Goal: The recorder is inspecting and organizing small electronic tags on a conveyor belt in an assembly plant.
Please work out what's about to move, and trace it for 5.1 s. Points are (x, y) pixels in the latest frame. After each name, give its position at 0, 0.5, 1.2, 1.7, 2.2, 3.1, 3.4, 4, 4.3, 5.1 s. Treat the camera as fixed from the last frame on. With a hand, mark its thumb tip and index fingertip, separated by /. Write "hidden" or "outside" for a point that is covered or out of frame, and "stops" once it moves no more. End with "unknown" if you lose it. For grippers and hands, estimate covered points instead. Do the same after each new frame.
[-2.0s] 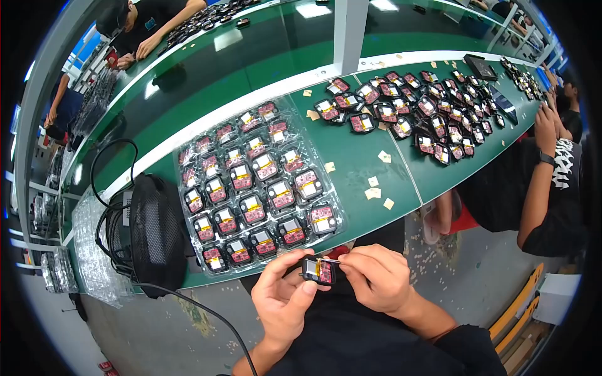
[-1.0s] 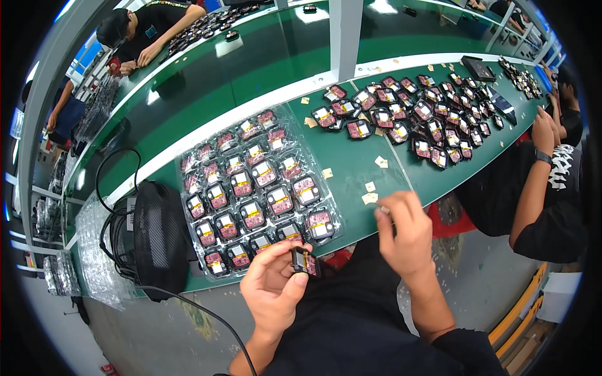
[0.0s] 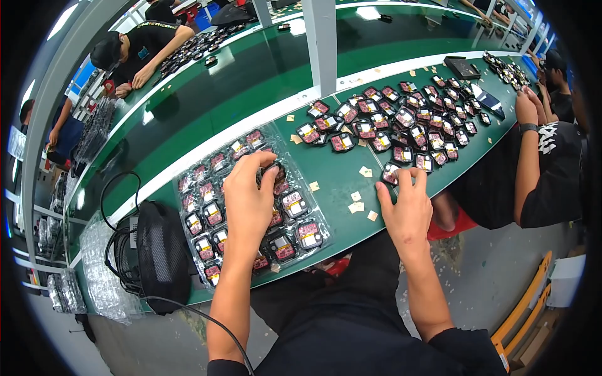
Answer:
metal tweezers: hidden hidden (374, 264) (318, 256) (311, 253) (310, 259) stops
black tag with pink circuit board: (391, 174) (386, 180) (327, 250) (288, 258) (288, 258) (284, 263) (284, 263) (287, 265) stops
left hand: (273, 170)/(271, 158) (280, 174)/(278, 165) (329, 277)/(322, 230) (304, 281)/(284, 247) (303, 279)/(286, 245) (303, 281)/(286, 248) (303, 281)/(286, 248) (303, 280)/(291, 248) (303, 280)/(290, 250) (302, 275)/(291, 250)
right hand: (383, 185)/(398, 176) (380, 191)/(395, 180) (341, 271)/(349, 242) (328, 270)/(314, 245) (327, 260)/(320, 249) stops

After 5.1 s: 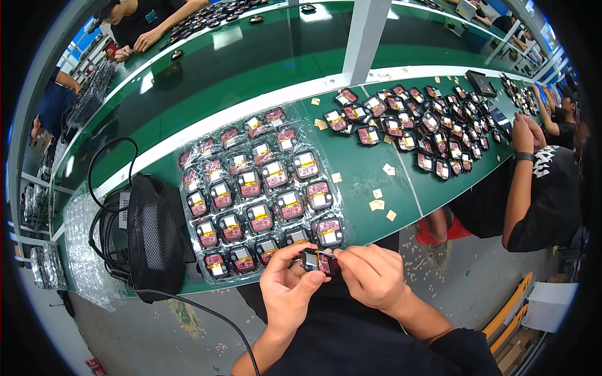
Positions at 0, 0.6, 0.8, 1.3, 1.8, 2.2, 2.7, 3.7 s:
metal tweezers: (329, 254) (330, 254) (330, 254) (356, 240) (378, 226) (394, 216) (393, 218) (379, 303)
black tag with pink circuit board: (318, 261) (318, 261) (319, 262) (297, 265) (187, 194) (189, 176) (191, 175) (196, 173)
black tag with pink circuit board: (425, 162) (425, 162) (425, 162) (425, 162) (406, 183) (393, 198) (390, 199) (340, 278)
left hand: (321, 273)/(307, 244) (324, 276)/(309, 243) (325, 276)/(309, 245) (309, 285)/(279, 243) (179, 194)/(169, 175) (189, 173)/(185, 162) (214, 171)/(205, 152) (314, 291)/(330, 247)
right hand: (343, 260)/(339, 250) (342, 260)/(341, 250) (343, 261)/(339, 251) (363, 238)/(358, 226) (401, 198)/(412, 187) (388, 214)/(398, 205) (385, 214)/(396, 205) (340, 296)/(357, 273)

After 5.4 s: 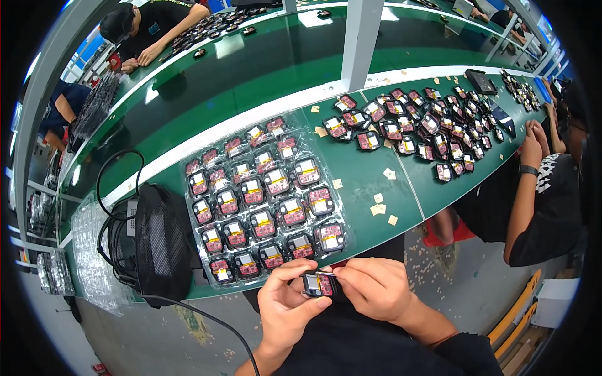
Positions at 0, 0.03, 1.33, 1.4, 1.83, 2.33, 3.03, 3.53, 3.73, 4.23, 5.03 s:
metal tweezers: (327, 274) (327, 274) (416, 263) (408, 273) (377, 293) (338, 264) (339, 267) (336, 264) (334, 264) (378, 219) (366, 208)
black tag with pink circuit board: (319, 284) (318, 284) (221, 180) (217, 175) stops
black tag with pink circuit board: (443, 172) (443, 172) (385, 245) (370, 258) (338, 287) (320, 275) (322, 276) (320, 274) (317, 274) (228, 181) (241, 165)
left hand: (330, 304)/(307, 269) (330, 302)/(306, 268) (227, 193)/(222, 181) (270, 227)/(268, 209) (326, 298)/(340, 255) (323, 296)/(308, 250) (323, 295)/(311, 252) (325, 288)/(308, 249) (323, 290)/(304, 247) (227, 174)/(230, 163) (220, 250)/(213, 235)
right hand: (342, 278)/(339, 270) (342, 278)/(338, 271) (370, 265)/(391, 235) (360, 278)/(380, 243) (340, 310)/(350, 281) (355, 271)/(351, 260) (356, 270)/(352, 260) (354, 270)/(349, 260) (354, 266)/(349, 256) (377, 218)/(376, 209) (373, 181)/(382, 149)

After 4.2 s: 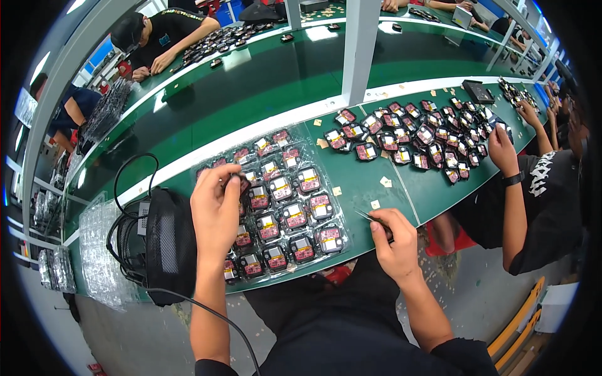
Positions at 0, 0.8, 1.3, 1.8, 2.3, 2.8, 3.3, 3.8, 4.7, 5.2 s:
metal tweezers: (372, 220) (360, 210) (360, 210) (360, 210) (360, 210) (363, 221) (361, 217) (363, 229) (365, 294) (332, 264)
black tag with pink circuit board: (236, 185) (248, 171) stops
black tag with pink circuit board: hidden hidden hidden hidden hidden (363, 203) (363, 203) (363, 216) (339, 282) (322, 278)
bunch of black and pink tags: (414, 146) (414, 146) (409, 146) (380, 163) (375, 166) stops
left hand: (236, 180)/(238, 169) (227, 250)/(221, 235) (343, 298)/(348, 289) (360, 244)/(366, 225) (366, 257)/(371, 240) (373, 284)/(382, 268) outside outside (345, 298)/(334, 256) (317, 303)/(312, 262)
right hand: (374, 223)/(373, 215) (370, 189)/(378, 159) (402, 162)/(416, 140) (361, 185)/(377, 159) (382, 220)/(381, 216) (363, 232)/(371, 225) (374, 228)/(378, 218) (362, 238)/(374, 217) (346, 305)/(365, 276) (349, 276)/(349, 265)

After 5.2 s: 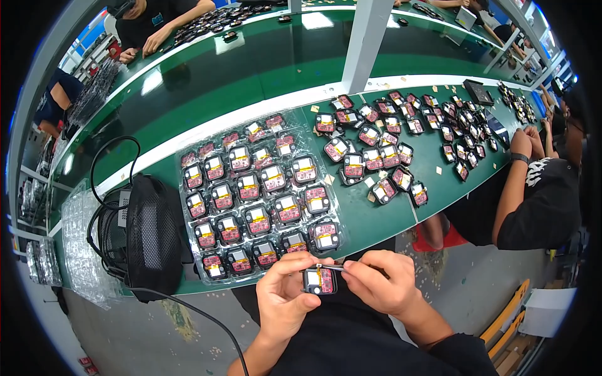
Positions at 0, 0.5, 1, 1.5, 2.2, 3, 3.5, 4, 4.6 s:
metal tweezers: (335, 268) (333, 267) (331, 269) (329, 268) (323, 274) (369, 234) (388, 214) (396, 269) (352, 307)
black tag with pink circuit board: (320, 280) (320, 280) (317, 279) (314, 277) (314, 282) (240, 243) (184, 148) (193, 149) (193, 149)
black tag with pink circuit board: (384, 191) (384, 191) (384, 191) (384, 191) (384, 191) (384, 191) (382, 202) (356, 244) (320, 286)
left hand: (314, 306)/(307, 260) (316, 301)/(311, 258) (314, 300)/(309, 255) (312, 293)/(305, 253) (316, 297)/(306, 255) (227, 258)/(224, 214) (177, 144)/(179, 132) (260, 203)/(254, 176) (294, 282)/(335, 261)
right hand: (344, 275)/(347, 264) (344, 274)/(344, 262) (342, 276)/(341, 266) (339, 276)/(340, 263) (338, 276)/(338, 267) (375, 216)/(390, 197) (372, 218)/(386, 206) (351, 263)/(377, 235) (332, 294)/(334, 275)

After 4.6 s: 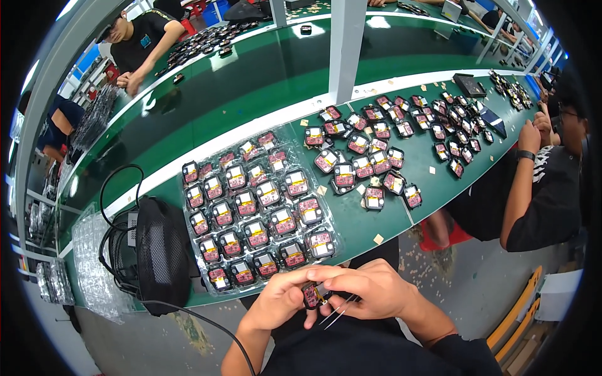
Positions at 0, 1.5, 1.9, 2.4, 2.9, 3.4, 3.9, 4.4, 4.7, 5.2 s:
metal tweezers: (339, 311) (323, 275) (321, 273) (323, 274) (389, 231) (387, 246) (385, 263) (382, 283) (363, 318) (327, 286)
black tag with pink circuit board: (315, 293) (310, 284) (309, 282) (310, 284) (264, 275) (193, 178) (206, 164) stops
black tag with pink circuit board: (374, 197) (374, 197) (374, 197) (374, 197) (374, 197) (377, 208) (378, 212) (341, 279) (322, 314) (308, 292)
left hand: (288, 290)/(330, 268) (314, 301)/(296, 267) (317, 300)/(295, 267) (318, 301)/(296, 268) (269, 292)/(245, 256) (188, 183)/(184, 170) (200, 163)/(198, 150) (316, 286)/(319, 250) (295, 302)/(336, 296) (319, 315)/(299, 270)
right hand: (330, 300)/(328, 282) (338, 280)/(332, 269) (335, 277)/(330, 266) (336, 278)/(330, 268) (379, 237)/(383, 223) (370, 226)/(383, 214) (369, 224)/(384, 218) (341, 295)/(358, 270) (338, 318)/(333, 299) (338, 293)/(337, 279)

